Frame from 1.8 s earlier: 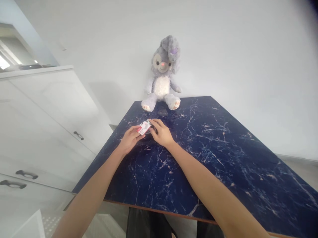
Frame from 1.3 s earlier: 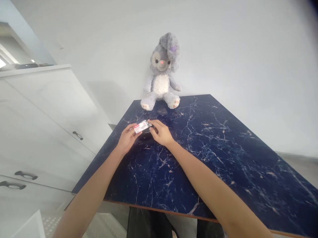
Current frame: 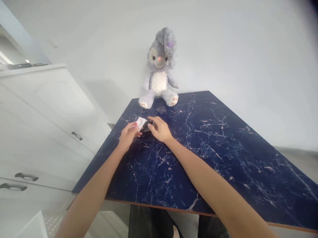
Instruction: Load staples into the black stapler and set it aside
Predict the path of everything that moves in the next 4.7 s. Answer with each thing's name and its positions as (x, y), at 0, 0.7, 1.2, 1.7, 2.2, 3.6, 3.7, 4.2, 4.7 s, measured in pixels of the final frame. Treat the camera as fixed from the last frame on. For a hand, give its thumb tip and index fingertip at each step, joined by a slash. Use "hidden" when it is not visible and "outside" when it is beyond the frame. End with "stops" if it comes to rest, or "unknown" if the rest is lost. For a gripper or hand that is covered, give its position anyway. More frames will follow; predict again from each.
left hand: (139, 127)/(138, 122) (134, 134)/(137, 127) (135, 136)/(136, 126) (134, 135)/(136, 127) (133, 134)/(136, 127) (135, 136)/(135, 127) (135, 136)/(136, 127) (139, 137)/(136, 124) (140, 136)/(136, 124)
right hand: (151, 124)/(149, 118) (154, 126)/(161, 115) (165, 123)/(167, 116) (161, 127)/(160, 119) (156, 130)/(152, 123) (155, 130)/(154, 122) (155, 131)/(153, 123) (153, 132)/(151, 125) (152, 132)/(151, 123)

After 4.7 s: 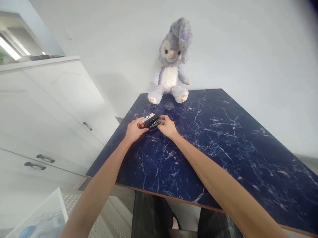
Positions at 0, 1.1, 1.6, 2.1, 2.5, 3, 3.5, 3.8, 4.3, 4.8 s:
black stapler with orange button: (151, 122) (156, 121) (157, 121) (157, 121) (158, 120) (156, 120) (152, 125) (161, 132) (176, 139) (172, 137)
red and white staple box: hidden hidden hidden hidden hidden (134, 125) (143, 130) (148, 134) (157, 139) (156, 139)
red and white staple box: hidden hidden (138, 123) (141, 120) (144, 118) (187, 125) stops
small white box with product picture: (150, 116) (150, 116) (150, 116) (151, 117) (152, 125) (154, 142) (162, 141) stops
left hand: (148, 129)/(145, 118) (145, 127)/(145, 120) (142, 125)/(141, 123) (147, 120)/(147, 116) (141, 123)/(140, 121) (150, 146)/(147, 144) (138, 121)/(138, 119) (162, 124)/(165, 123) (165, 130)/(166, 128) (166, 130)/(170, 125)
right hand: (160, 127)/(159, 118) (153, 126)/(156, 114) (155, 128)/(156, 114) (155, 128)/(156, 114) (155, 127)/(157, 113) (152, 123)/(158, 115) (155, 120)/(154, 117) (168, 117)/(166, 112) (183, 145)/(179, 132) (177, 141)/(179, 134)

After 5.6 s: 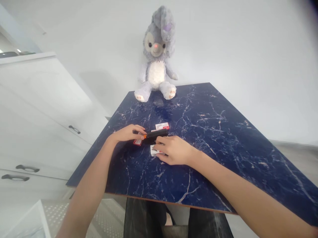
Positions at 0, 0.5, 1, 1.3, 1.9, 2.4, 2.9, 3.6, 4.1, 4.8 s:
red and white staple box: (138, 141) (138, 141) (138, 141) (138, 141) (139, 125) (158, 141) (165, 134) (166, 136) (160, 132) (154, 128)
left hand: (144, 138)/(147, 136) (144, 138)/(146, 137) (144, 138)/(147, 136) (144, 138)/(146, 136) (142, 129)/(143, 119) (154, 145)/(162, 122) (157, 135)/(164, 127) (160, 138)/(164, 133) (155, 131)/(158, 127) (149, 126)/(150, 123)
right hand: (159, 154)/(158, 151) (167, 140)/(166, 134) (178, 138)/(177, 137) (172, 141)/(173, 141) (164, 146)/(160, 145) (164, 142)/(156, 137) (171, 136)/(172, 138) (169, 143)/(166, 134) (166, 139)/(164, 129) (167, 136)/(165, 127)

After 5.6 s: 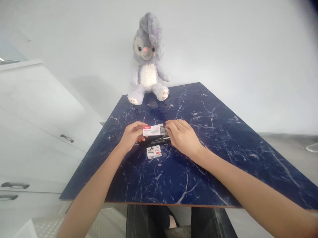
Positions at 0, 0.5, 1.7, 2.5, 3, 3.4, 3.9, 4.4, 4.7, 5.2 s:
black stapler with orange button: (152, 140) (152, 140) (152, 140) (152, 140) (152, 140) (151, 139) (151, 139) (160, 130) (163, 130) (163, 131)
red and white staple box: (152, 130) (151, 126) (138, 127) (139, 157) stops
strip of silver staples: hidden hidden (170, 122) (165, 133) (165, 138) (168, 137) hidden hidden hidden hidden
left hand: (146, 130)/(147, 127) (145, 127)/(146, 124) (139, 123)/(139, 125) (135, 125)/(134, 127) (139, 126)/(138, 129) (141, 141)/(145, 135) (143, 147)/(146, 139) (155, 144)/(156, 133) (146, 134)/(148, 125) (154, 139)/(158, 134)
right hand: (169, 129)/(165, 130) (175, 123)/(169, 122) (169, 126)/(170, 120) (167, 134)/(165, 134) (168, 138)/(165, 139) (177, 130)/(174, 129) (167, 145)/(159, 124) (167, 138)/(167, 116) (171, 135)/(167, 119) (171, 138)/(165, 119)

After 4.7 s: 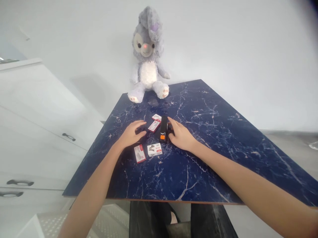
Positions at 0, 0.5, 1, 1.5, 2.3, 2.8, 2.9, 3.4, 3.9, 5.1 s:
red and white staple box: (140, 153) (140, 153) (140, 153) (143, 146) (148, 137) (159, 136) (160, 136) (159, 142) stops
red and white staple box: (157, 118) (157, 118) (157, 118) (157, 118) (157, 118) (157, 118) (157, 118) (153, 118) (159, 134) (158, 135)
red and white staple box: (154, 126) (157, 129) (156, 136) (160, 144) stops
small white box with product picture: (155, 149) (155, 149) (155, 149) (154, 152) (142, 138) (135, 131) stops
left hand: (146, 132)/(148, 124) (154, 137)/(158, 132) (155, 142)/(158, 132) (153, 157)/(157, 146) (149, 144)/(147, 127) (159, 147)/(160, 121) (159, 145)/(160, 122) (158, 120)/(160, 121) (158, 142)/(159, 123) (159, 145)/(159, 123)
right hand: (172, 133)/(167, 117) (171, 136)/(165, 117) (171, 140)/(162, 119) (171, 140)/(163, 119) (170, 140)/(163, 120) (171, 139)/(165, 119) (171, 139)/(165, 119) (171, 139)/(164, 119) (172, 138)/(165, 119) (170, 142)/(161, 122)

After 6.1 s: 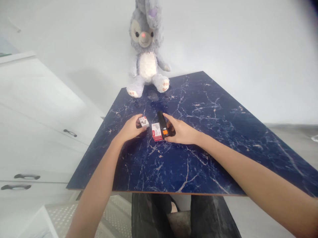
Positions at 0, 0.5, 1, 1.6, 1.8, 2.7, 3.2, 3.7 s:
black stapler with orange button: (163, 124) (162, 125) (162, 123) (195, 104) (209, 100) (210, 103) stops
red and white staple box: (158, 138) (158, 138) (158, 137) (195, 117) (207, 113) (203, 112) stops
red and white staple box: (157, 130) (157, 130) (158, 131) (195, 112) (206, 109) (202, 108) stops
red and white staple box: (158, 140) (158, 140) (159, 139) (195, 119) (206, 116) stops
small white box with product picture: (144, 122) (155, 124) (155, 121) (189, 105) (201, 102) (197, 102) stops
left hand: (146, 128)/(143, 115) (152, 140)/(154, 116) (156, 140)/(156, 114) (192, 122)/(187, 98) (202, 119)/(197, 95) (155, 123)/(157, 118) (156, 124)/(156, 118) unknown
right hand: (167, 139)/(163, 114) (168, 139)/(162, 113) (165, 136)/(162, 113) (207, 94)/(200, 100) (233, 89)/(217, 95) (168, 124)/(164, 120) (167, 125)/(164, 120) (173, 118)/(169, 112)

